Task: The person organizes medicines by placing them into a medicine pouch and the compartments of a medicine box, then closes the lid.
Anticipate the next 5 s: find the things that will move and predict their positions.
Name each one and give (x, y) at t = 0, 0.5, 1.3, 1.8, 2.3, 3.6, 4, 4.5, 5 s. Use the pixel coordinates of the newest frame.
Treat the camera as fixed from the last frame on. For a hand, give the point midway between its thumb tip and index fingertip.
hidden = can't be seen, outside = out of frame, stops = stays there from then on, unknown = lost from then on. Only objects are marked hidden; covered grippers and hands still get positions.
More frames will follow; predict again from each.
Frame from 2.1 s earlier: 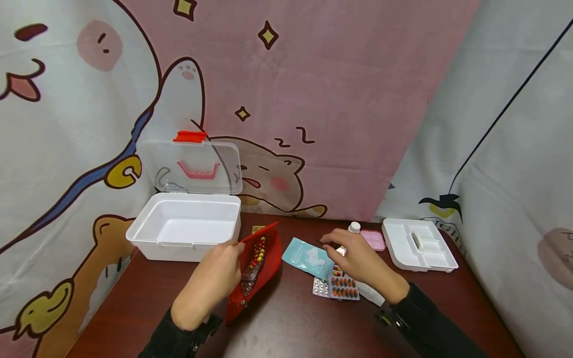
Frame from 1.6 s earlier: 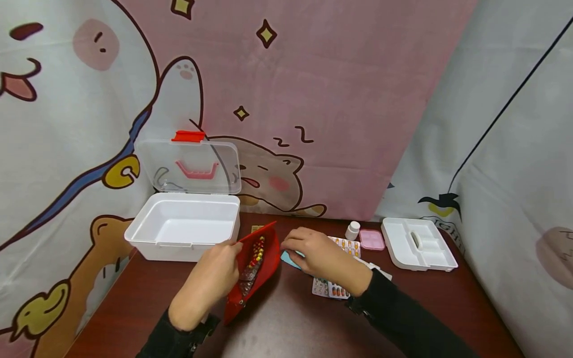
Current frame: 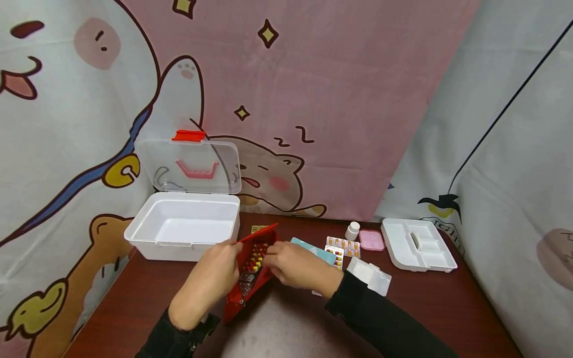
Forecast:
white gauze packet: (369, 278) (369, 278) (369, 278) (369, 283) (369, 283) (350, 246) (308, 248) (275, 258) (269, 257)
right hand: (271, 269) (302, 251) (366, 266) (368, 272) (370, 270) (362, 236) (323, 237) (287, 244) (280, 243)

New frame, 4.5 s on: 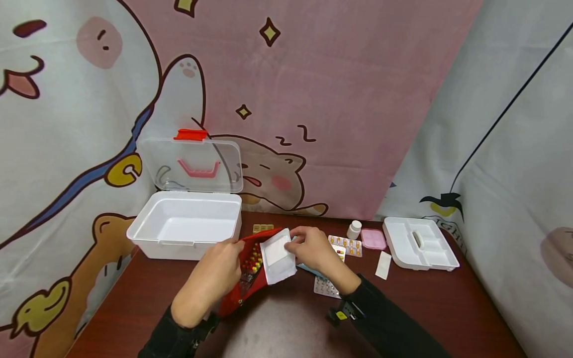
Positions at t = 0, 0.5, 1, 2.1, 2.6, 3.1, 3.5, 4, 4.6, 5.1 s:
white gauze packet: (278, 257) (271, 256) (261, 261) (259, 268) stops
light blue sachet: (310, 268) (310, 268) (310, 268) (310, 268) (310, 268) (308, 258) stops
right hand: (289, 243) (282, 242) (269, 248) (290, 240) (313, 237) (311, 250) (310, 253) (310, 249) (312, 249) (311, 245)

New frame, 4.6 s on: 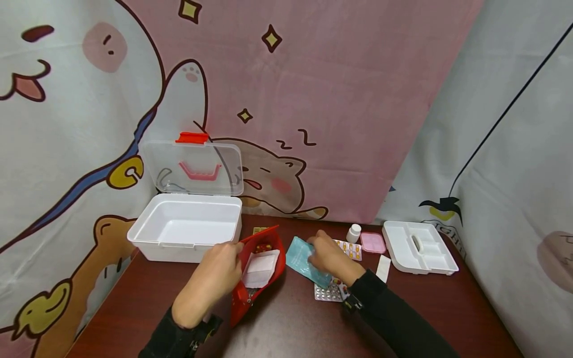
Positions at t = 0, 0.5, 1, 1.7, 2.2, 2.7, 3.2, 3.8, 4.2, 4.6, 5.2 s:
light blue sachet: (306, 261) (308, 258) (306, 246) (290, 260) (276, 258) (263, 260) (257, 263) stops
right hand: (312, 252) (311, 247) (311, 235) (294, 247) (284, 248) (272, 251) (264, 256) (267, 252) (272, 251) (276, 249) (318, 242)

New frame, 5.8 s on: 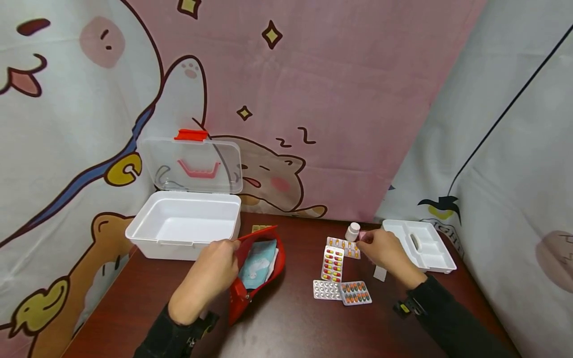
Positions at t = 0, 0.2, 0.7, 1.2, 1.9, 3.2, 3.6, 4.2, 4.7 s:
small white wrapped bandage: (380, 272) (380, 272) (380, 272) hidden hidden (356, 258) (318, 255) (269, 257) (264, 255)
right hand: (363, 246) (374, 252) (379, 260) (378, 266) (373, 269) (363, 257) (326, 256) (275, 255) (268, 253)

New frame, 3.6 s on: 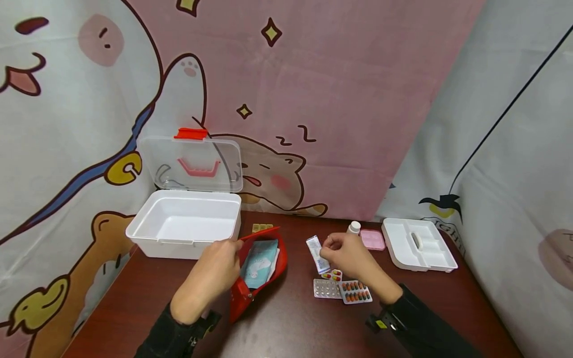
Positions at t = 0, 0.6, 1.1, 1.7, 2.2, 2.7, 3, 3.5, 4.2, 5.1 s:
small white wrapped bandage: (318, 255) (269, 256) (265, 254) (254, 257) stops
blister pack of orange and dark capsules: (355, 291) (355, 291) (355, 291) (355, 291) (355, 291) (355, 291) (355, 291) (352, 292) (358, 297) (307, 261)
right hand: (326, 255) (275, 254) (268, 252) (277, 251) (317, 252) (345, 272) (352, 290) (354, 296) (360, 296) (313, 255)

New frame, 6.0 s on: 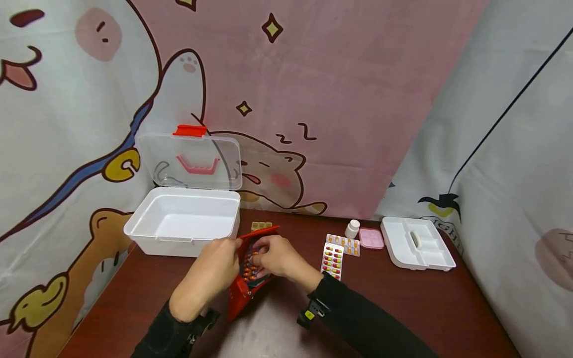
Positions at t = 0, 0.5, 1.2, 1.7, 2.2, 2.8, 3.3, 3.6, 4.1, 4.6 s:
right hand: (253, 258) (246, 266) (255, 259) (284, 248) (323, 243) (343, 249) (341, 252) (340, 254) (341, 252) (342, 240)

